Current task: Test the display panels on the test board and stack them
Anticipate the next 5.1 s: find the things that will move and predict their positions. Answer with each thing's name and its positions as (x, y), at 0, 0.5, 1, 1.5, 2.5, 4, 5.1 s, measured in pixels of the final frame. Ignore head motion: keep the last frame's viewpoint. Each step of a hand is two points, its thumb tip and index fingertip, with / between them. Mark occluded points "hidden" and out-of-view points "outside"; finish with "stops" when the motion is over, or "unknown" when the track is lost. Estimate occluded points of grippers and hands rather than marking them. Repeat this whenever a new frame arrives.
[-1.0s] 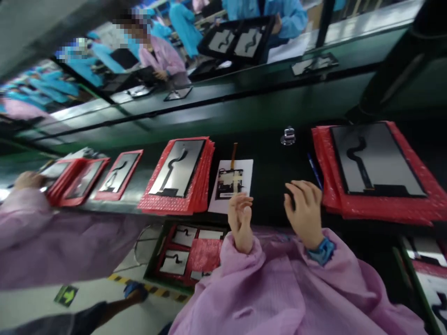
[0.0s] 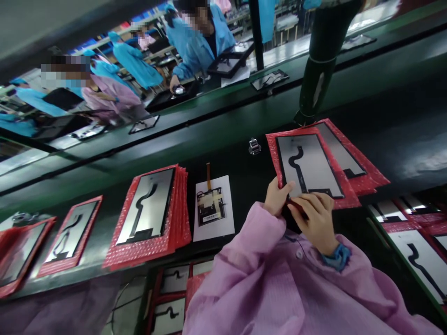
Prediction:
display panel with black flex cable: (307, 167) (259, 192) (255, 185) stops
red bubble wrap sleeve: (312, 170) (262, 197) (255, 187) stops
orange test board ribbon cable: (208, 176) (208, 176) (208, 176) (211, 169) (206, 173) (219, 178) hidden
left hand: (297, 180)/(289, 180) (244, 207)/(243, 206) (221, 188)/(220, 183) (209, 177)/(205, 166) (204, 162)/(208, 166) (217, 174)/(218, 181) (224, 184)/(224, 190)
right hand: (293, 203)/(293, 201) (281, 198)/(279, 188) (272, 196)/(274, 182) (242, 174)/(238, 166) (244, 188)/(234, 175) (235, 171)/(229, 179) (231, 184)/(231, 188)

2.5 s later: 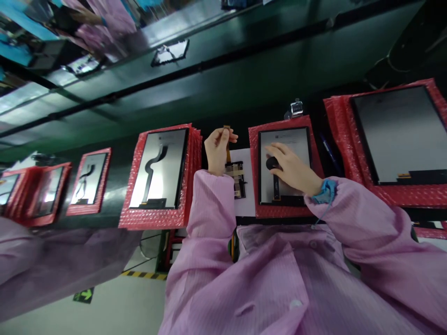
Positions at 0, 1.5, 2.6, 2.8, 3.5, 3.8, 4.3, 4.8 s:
orange test board ribbon cable: (228, 142) (243, 151) hidden hidden hidden hidden hidden (237, 161)
left hand: (227, 126)/(231, 133) (240, 145)/(242, 155) (248, 159)/(247, 166) (248, 159)/(248, 167) (253, 161)/(251, 167) (254, 162)/(253, 166) (253, 160)/(251, 162) (240, 194)/(238, 183)
right hand: (272, 168)/(262, 149) (272, 147)/(258, 155) (258, 161)/(256, 165) (258, 161)/(256, 165) (256, 164)/(256, 168) (256, 166)/(257, 168) (255, 165)/(256, 167) (270, 149)/(265, 147)

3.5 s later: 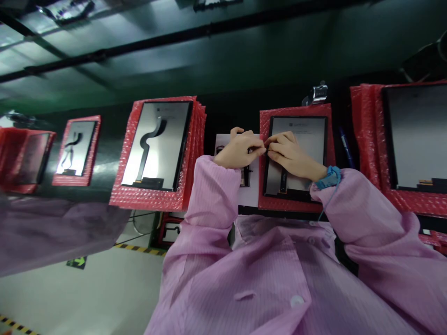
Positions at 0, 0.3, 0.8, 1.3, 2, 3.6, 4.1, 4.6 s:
display panel with black flex cable: (296, 157) (296, 157) (296, 157) (296, 157) (294, 158) hidden hidden (261, 142)
left hand: (263, 149)/(260, 156) (264, 150)/(262, 155) (264, 148)/(261, 150) (245, 183)/(243, 172) (256, 187)/(260, 175) unknown
right hand: (267, 152)/(264, 157) (266, 154)/(265, 158) (265, 153)/(265, 156) (288, 137)/(280, 135) (322, 190)/(323, 179) (259, 186)/(263, 157) (242, 177)/(258, 107) (260, 171)/(252, 154)

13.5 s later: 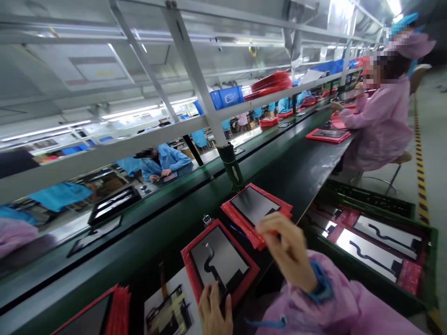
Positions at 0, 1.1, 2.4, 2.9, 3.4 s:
display panel with black flex cable: (219, 262) (213, 264) hidden outside outside
red bubble wrap sleeve: (220, 265) (213, 267) hidden outside outside
left hand: (224, 295)/(219, 280) (217, 303)/(206, 284) unknown
right hand: (256, 238)/(248, 239) (229, 264)/(236, 258) (222, 285)/(221, 280) (219, 295)/(221, 295) outside

